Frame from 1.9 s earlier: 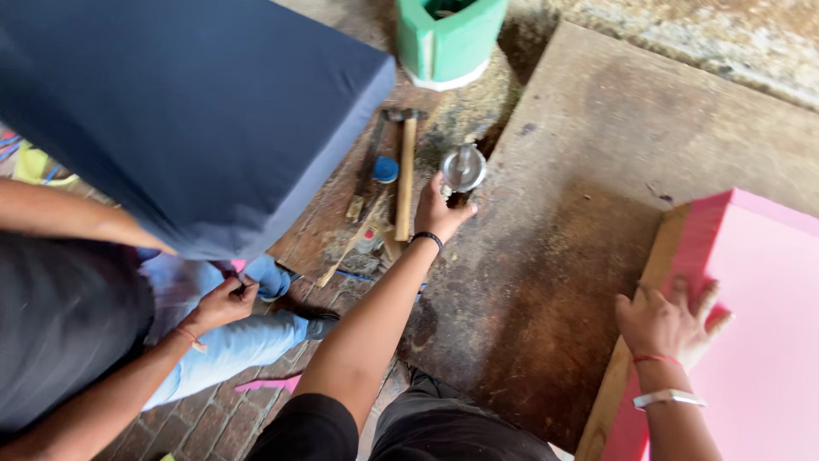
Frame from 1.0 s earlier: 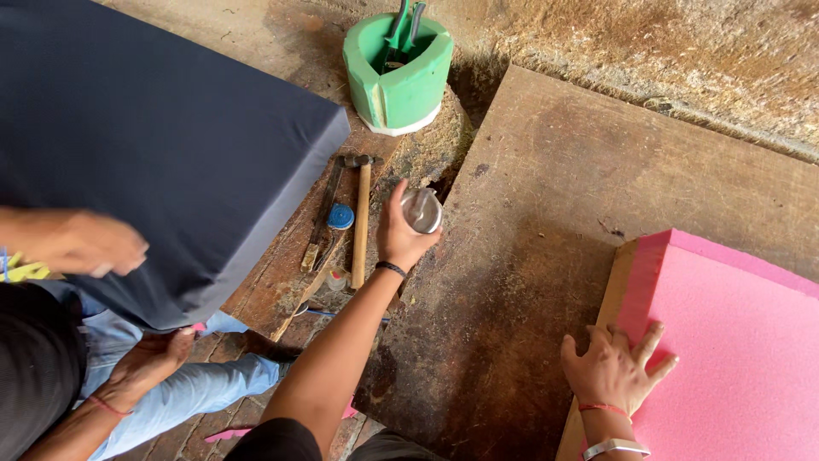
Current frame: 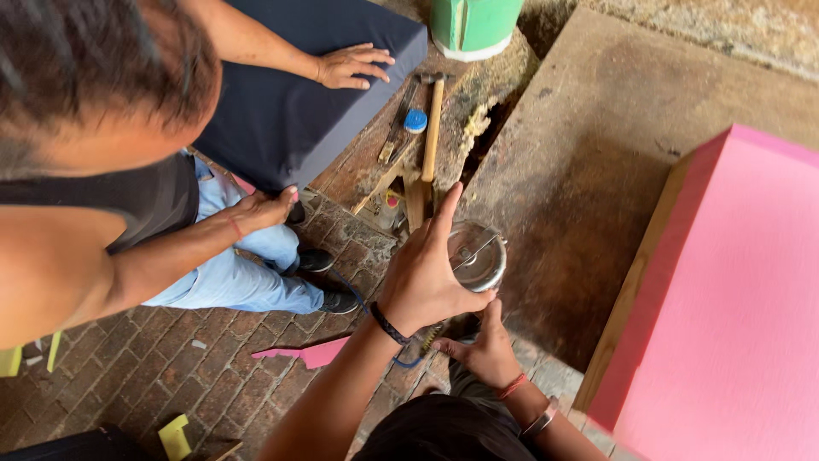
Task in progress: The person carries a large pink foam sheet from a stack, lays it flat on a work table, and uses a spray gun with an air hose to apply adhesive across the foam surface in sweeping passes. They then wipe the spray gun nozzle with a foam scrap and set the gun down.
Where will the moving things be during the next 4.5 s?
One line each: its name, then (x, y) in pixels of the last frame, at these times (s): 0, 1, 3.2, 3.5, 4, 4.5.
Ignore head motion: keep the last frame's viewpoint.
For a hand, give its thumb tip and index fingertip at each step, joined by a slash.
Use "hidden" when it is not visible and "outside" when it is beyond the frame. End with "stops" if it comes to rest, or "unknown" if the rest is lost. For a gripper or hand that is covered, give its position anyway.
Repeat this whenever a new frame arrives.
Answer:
metal spray gun with cup: (471, 261) (724, 357) hidden outside outside (818, 279)
blue air hose: (407, 364) (407, 364) outside (764, 454) (588, 368) (510, 318)
left hand: (492, 289)/(454, 173) (401, 320)/(465, 297) outside outside (620, 387)/(615, 422) (513, 339)/(509, 341)
right hand: (438, 342)/(473, 298) (641, 363)/(710, 360) unknown

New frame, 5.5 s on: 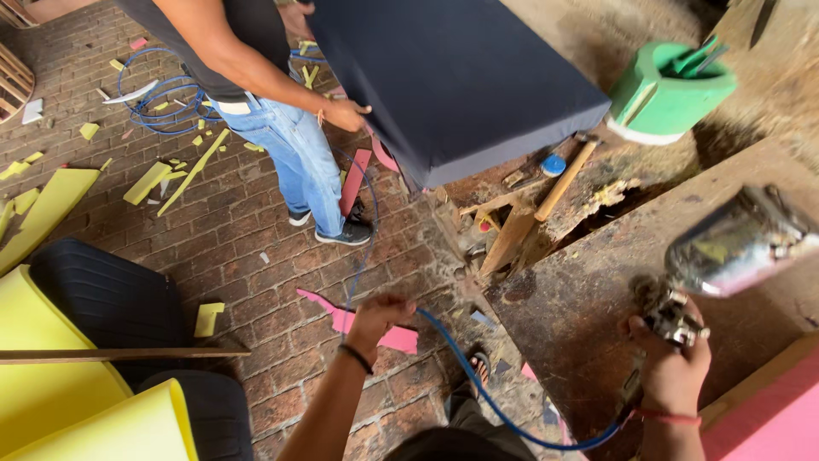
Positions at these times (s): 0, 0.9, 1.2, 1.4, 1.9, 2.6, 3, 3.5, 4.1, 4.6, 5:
metal spray gun with cup: (685, 282) (642, 210) (644, 212) (628, 212) (577, 276) outside outside outside outside outside outside
blue air hose: (424, 314) (458, 240) (457, 232) (441, 234) (365, 263) (459, 410) outside (556, 457) (601, 404) (616, 398) (631, 436)
left hand: (412, 306)/(411, 307) (450, 229)/(446, 228) (449, 222)/(445, 220) (432, 223)/(430, 221) (358, 252)/(359, 253) (463, 393)/(464, 392) outside (552, 436)/(547, 437) (595, 384)/(586, 396) (609, 381)/(601, 389) (624, 420)/(618, 425)
right hand: (637, 324)/(666, 289) (615, 246)/(631, 223) (614, 247)/(630, 223) (600, 248)/(613, 228) (532, 305)/(556, 281) outside outside outside outside outside outside

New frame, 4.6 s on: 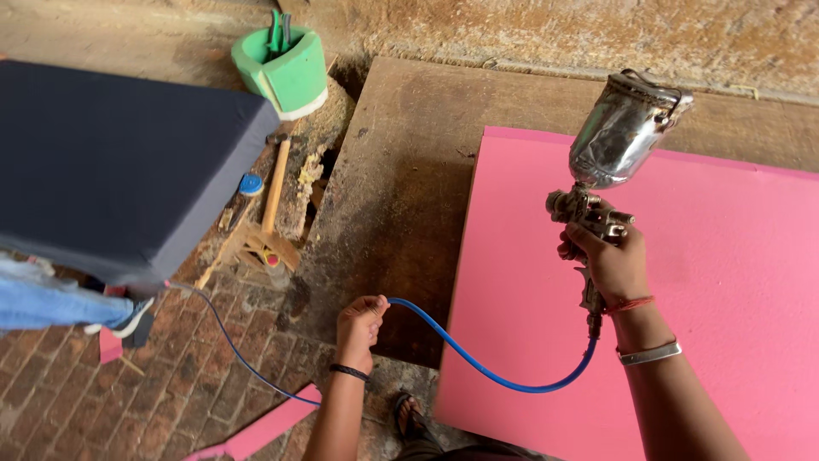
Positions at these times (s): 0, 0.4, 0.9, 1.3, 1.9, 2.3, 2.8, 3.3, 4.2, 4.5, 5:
metal spray gun with cup: (587, 187) (576, 167) (556, 191) (556, 204) (558, 213) (552, 210) (554, 186) (579, 146) (672, 129) (719, 140) (814, 163)
blue air hose: (394, 301) (410, 318) (406, 311) (403, 296) (412, 287) (407, 296) (408, 300) (408, 292) (432, 292) (464, 295) (517, 299)
left hand: (381, 295)/(383, 305) (398, 312)/(398, 319) (392, 306)/(391, 309) (389, 289)/(387, 288) (402, 283)/(398, 284) (396, 293)/(392, 293) (397, 298)/(394, 299) (399, 291)/(398, 296) (423, 293)/(419, 307) (455, 297)/(450, 314) (510, 300)/(500, 311)
right hand: (572, 228)/(572, 212) (571, 211)/(565, 192) (556, 228)/(547, 216) (553, 241)/(545, 226) (553, 252)/(545, 242) (549, 250)/(543, 237) (552, 228)/(552, 208) (568, 188)/(570, 176) (645, 167)/(648, 165) (694, 178)/(695, 176) (776, 200)/(775, 195)

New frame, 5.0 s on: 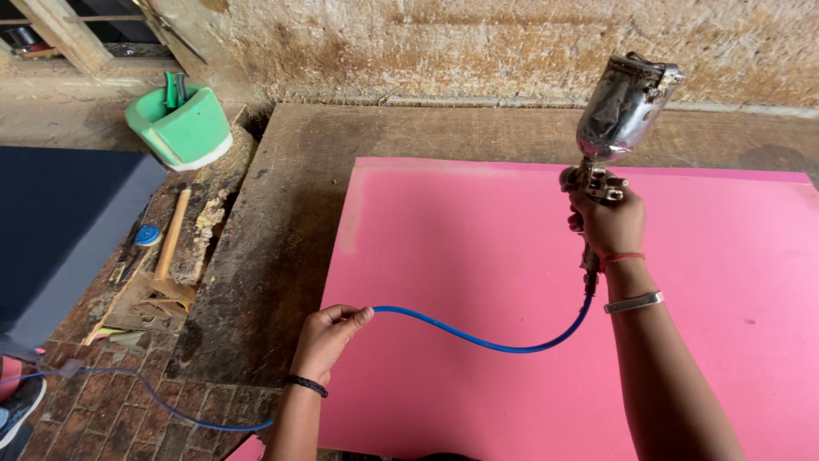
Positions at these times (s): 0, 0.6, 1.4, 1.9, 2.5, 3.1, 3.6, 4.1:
metal spray gun with cup: (594, 160) (655, 169) (776, 176) (799, 164) outside outside outside outside
blue air hose: (380, 309) (423, 311) (541, 328) (568, 333) (629, 336) (669, 338) (686, 342) (701, 355)
left hand: (371, 311)/(368, 322) (416, 315)/(410, 323) (537, 329)/(520, 339) (567, 334)/(547, 344) (628, 337)/(601, 344) (668, 339)/(639, 347) (688, 344)/(654, 351) (702, 353)/(666, 356)
right hand: (575, 194)/(576, 190) (633, 208)/(633, 199) (750, 212)/(748, 201) (777, 203)/(776, 195) outside outside outside outside

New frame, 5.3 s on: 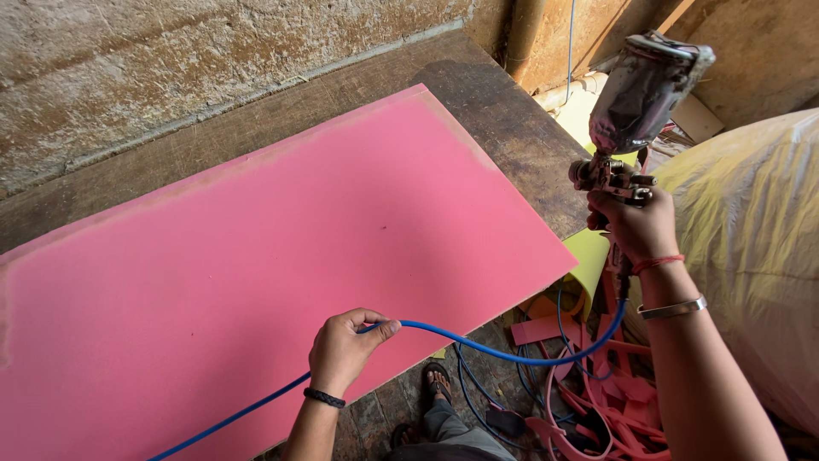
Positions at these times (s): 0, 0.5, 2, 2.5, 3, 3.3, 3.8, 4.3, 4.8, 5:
metal spray gun with cup: (608, 154) (644, 192) (673, 273) (664, 302) (634, 359) (609, 358) (527, 358) (484, 354) (412, 351) (395, 354)
blue air hose: (407, 324) (427, 363) (468, 410) (456, 442) outside outside outside outside outside outside
left hand: (400, 327)/(387, 330) (419, 366)/(404, 366) (465, 413)/(443, 399) (454, 450)/(430, 427) outside outside outside outside outside outside
right hand: (593, 198)/(594, 195) (626, 235)/(627, 232) (661, 315)/(653, 289) (648, 346)/(644, 318) (615, 401)/(611, 388) (588, 400)/(585, 382) (532, 410)/(526, 387) (483, 405)/(477, 370) (421, 403)/(414, 370) (411, 405)/(400, 366)

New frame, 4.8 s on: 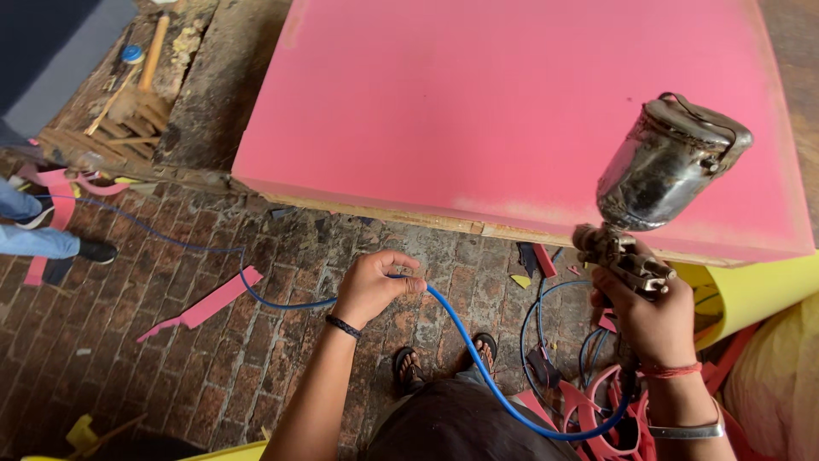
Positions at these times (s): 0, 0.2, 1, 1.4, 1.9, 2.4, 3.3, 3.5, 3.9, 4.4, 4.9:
metal spray gun with cup: (619, 227) (599, 220) (563, 195) (583, 246) (541, 251) (475, 223) (303, 148) (300, 114) (311, 47) (316, 6) (322, 165)
blue air hose: (431, 289) (428, 287) (390, 285) (356, 287) (336, 285) (306, 282) (209, 269) (206, 262) (208, 221) (209, 178) (223, 208)
left hand: (426, 287)/(416, 269) (422, 282)/(413, 267) (384, 282)/(374, 266) (347, 282)/(348, 267) (327, 280)/(329, 266) (296, 278)/(296, 264) (195, 270)/(198, 259) (193, 263)/(195, 255) (197, 221)/(199, 217) (196, 176)/(197, 173) (212, 200)/(221, 190)
right hand: (597, 272)/(602, 246) (585, 268)/(590, 236) (551, 243)/(546, 215) (553, 287)/(565, 259) (507, 292)/(525, 263) (451, 268)/(460, 249) (298, 200)/(306, 179) (293, 166)/(305, 132) (305, 101)/(317, 71) (310, 55)/(316, 32) (308, 202)/(319, 193)

